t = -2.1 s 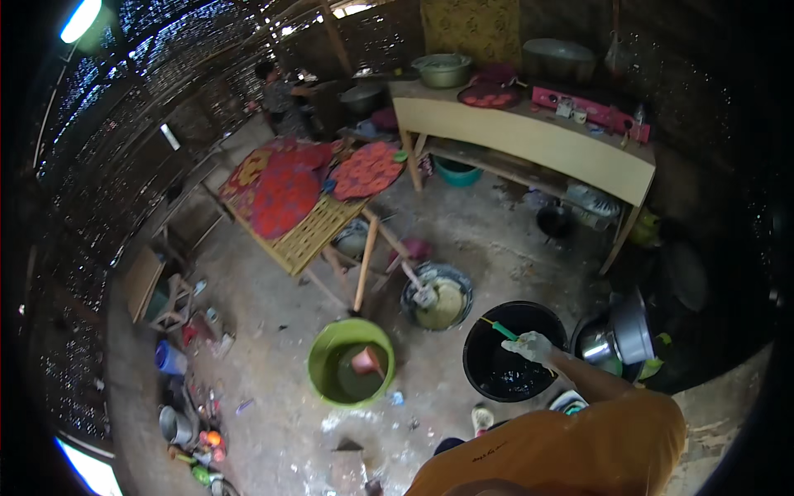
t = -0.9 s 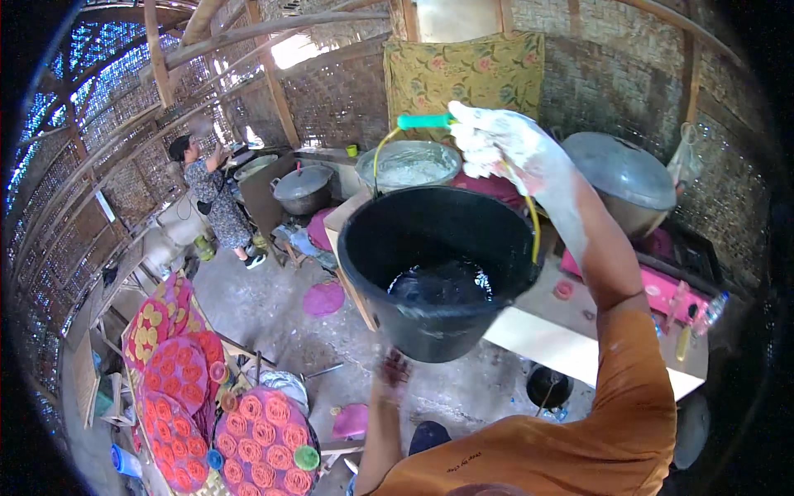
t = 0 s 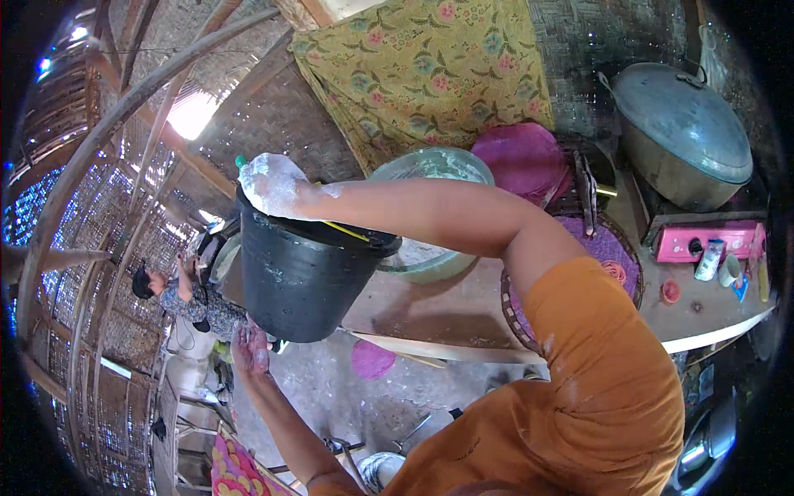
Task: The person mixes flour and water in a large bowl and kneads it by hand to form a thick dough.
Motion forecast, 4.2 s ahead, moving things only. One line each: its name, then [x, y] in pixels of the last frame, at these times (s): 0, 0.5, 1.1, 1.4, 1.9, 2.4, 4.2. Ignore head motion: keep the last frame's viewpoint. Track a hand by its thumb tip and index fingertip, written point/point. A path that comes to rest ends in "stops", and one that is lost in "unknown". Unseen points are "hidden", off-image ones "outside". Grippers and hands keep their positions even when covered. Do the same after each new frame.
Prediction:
black bucket with green-grip handle: [305, 269] [311, 251] [312, 245] [307, 246] [298, 266] [460, 413] [653, 426]
left hand: [240, 328]/[247, 318] [238, 296]/[248, 286] [237, 285]/[246, 276] [236, 290]/[245, 279] [266, 330]/[271, 324] [357, 440]/[369, 430] outside
right hand: [250, 189]/[255, 184] [269, 175]/[273, 172] [279, 165]/[281, 164] [276, 168]/[279, 167] [240, 199]/[245, 195] [372, 299]/[372, 284] [647, 446]/[650, 442]

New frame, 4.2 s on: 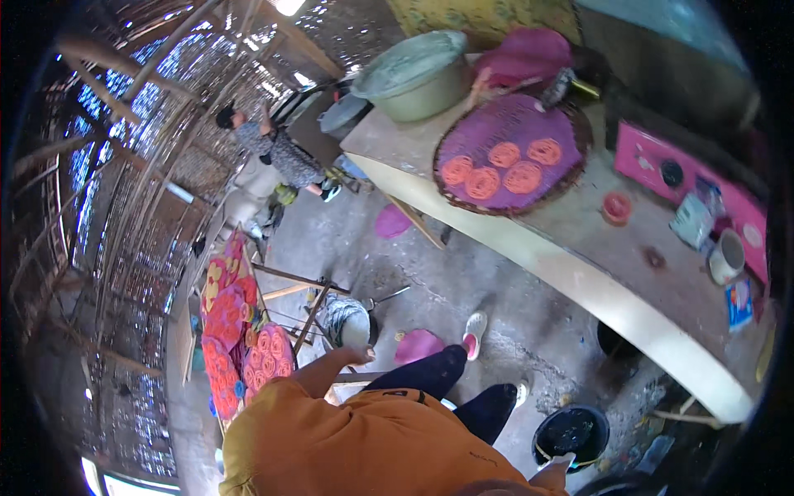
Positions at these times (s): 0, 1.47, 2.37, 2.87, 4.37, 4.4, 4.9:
left hand: [372, 362]/[371, 354] outside outside outside outside outside outside
right hand: [549, 455]/[556, 454] [450, 369]/[460, 370] outside/[362, 491] outside outside outside unknown

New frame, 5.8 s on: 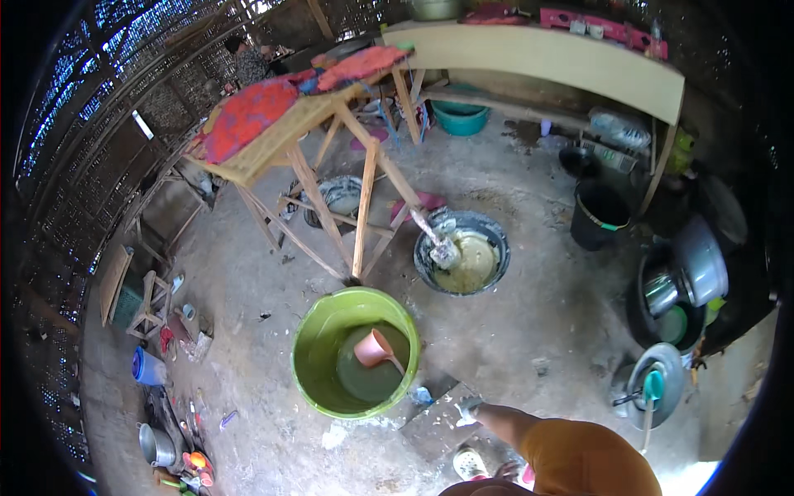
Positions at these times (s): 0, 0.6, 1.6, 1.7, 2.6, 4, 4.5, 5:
small wooden footstool: [440, 422] [467, 435] [520, 120] [509, 118] [442, 87] hidden hidden hidden
left hand: [482, 484]/[483, 479] [483, 460]/[484, 456] [468, 241]/[468, 244] [471, 217]/[473, 222] [461, 132]/[457, 139] outside outside outside
right hand: [461, 422]/[457, 402] [489, 436]/[483, 428] [532, 129]/[533, 129] [526, 126]/[528, 125] [469, 94]/[471, 94] outside outside/[467, 6] [457, 10]/[460, 13]

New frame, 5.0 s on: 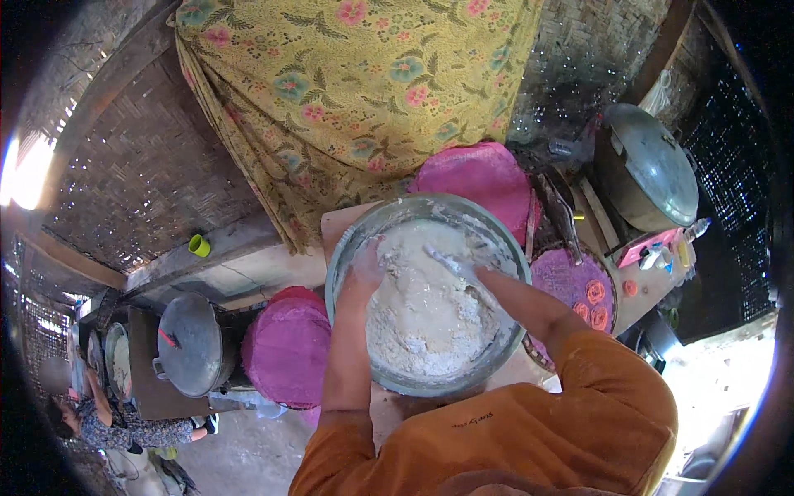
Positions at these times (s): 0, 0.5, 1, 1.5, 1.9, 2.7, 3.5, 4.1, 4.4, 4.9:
left hand: [386, 258]/[379, 240] [381, 264]/[377, 245] [381, 256]/[375, 241] [383, 260]/[380, 247] [382, 263]/[379, 251] [432, 348]/[432, 298] [412, 287]/[405, 276] [404, 304]/[400, 290] [395, 288]/[390, 282] [400, 291]/[397, 276]
right hand: [430, 259]/[428, 251] [438, 311]/[420, 300] [388, 247]/[384, 235] [407, 324]/[399, 306] [425, 252]/[422, 242] [471, 338]/[463, 315] [441, 278]/[442, 278] [426, 296]/[427, 293] [423, 279]/[423, 277] [425, 260]/[425, 261]

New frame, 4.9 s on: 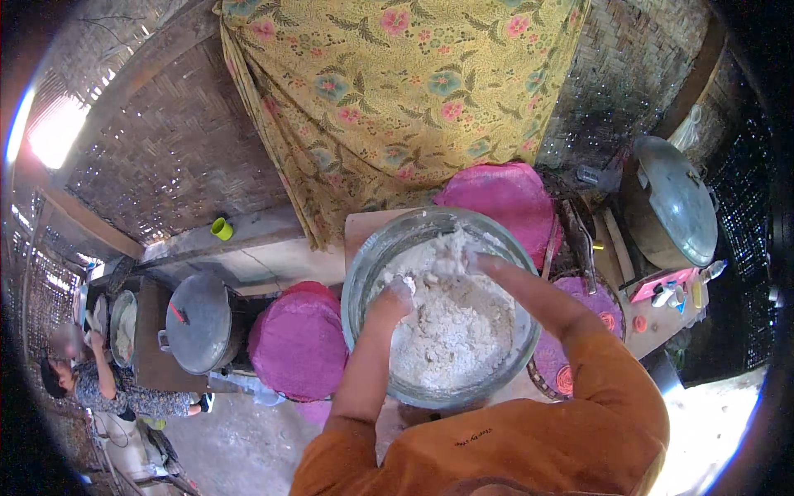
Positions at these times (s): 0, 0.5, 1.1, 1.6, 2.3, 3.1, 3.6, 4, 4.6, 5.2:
white flour dough: [449, 314] [445, 315] [449, 319] [433, 312] [437, 320] [439, 316] [441, 320] [442, 325] [457, 327] [455, 328]
left hand: [410, 298]/[409, 283] [416, 285]/[407, 269] [452, 286]/[451, 272] [408, 287]/[407, 280] [405, 353]/[407, 336] [414, 320]/[412, 319] [412, 307]/[411, 306] [399, 279]/[396, 269] [411, 292]/[411, 271] [424, 293]/[424, 278]
right hand: [439, 271]/[438, 272] [428, 325]/[429, 327] [469, 288]/[471, 287] [445, 279]/[446, 276] [446, 349]/[447, 344] [464, 304]/[464, 309] [404, 268]/[404, 272] [396, 312]/[397, 315] [456, 297]/[455, 300] [467, 360]/[467, 360]

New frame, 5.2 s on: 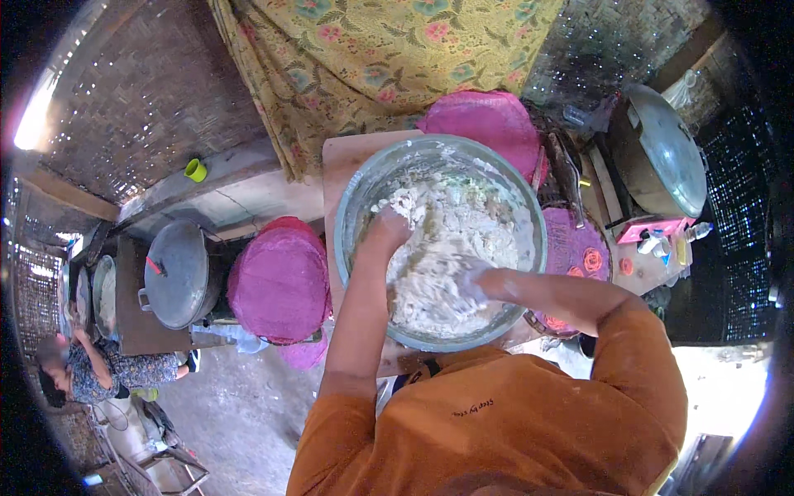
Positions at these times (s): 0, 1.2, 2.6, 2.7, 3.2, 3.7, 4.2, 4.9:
white flour dough: [447, 254] [448, 255] [446, 254] [448, 255] [443, 249] [437, 255] [444, 251] [433, 241]
left hand: [416, 214]/[417, 198] [406, 223]/[408, 218] [415, 204]/[420, 186] [417, 205]/[422, 187] [409, 288]/[414, 279] [432, 220]/[430, 209] [417, 235]/[419, 229] [391, 240]/[388, 236]
right hand: [458, 290]/[457, 291] [466, 242]/[463, 240] [445, 219]/[437, 214] [445, 222]/[437, 217] [466, 298]/[461, 292] [468, 218]/[461, 216] [478, 266]/[465, 257] [428, 208]/[428, 200]

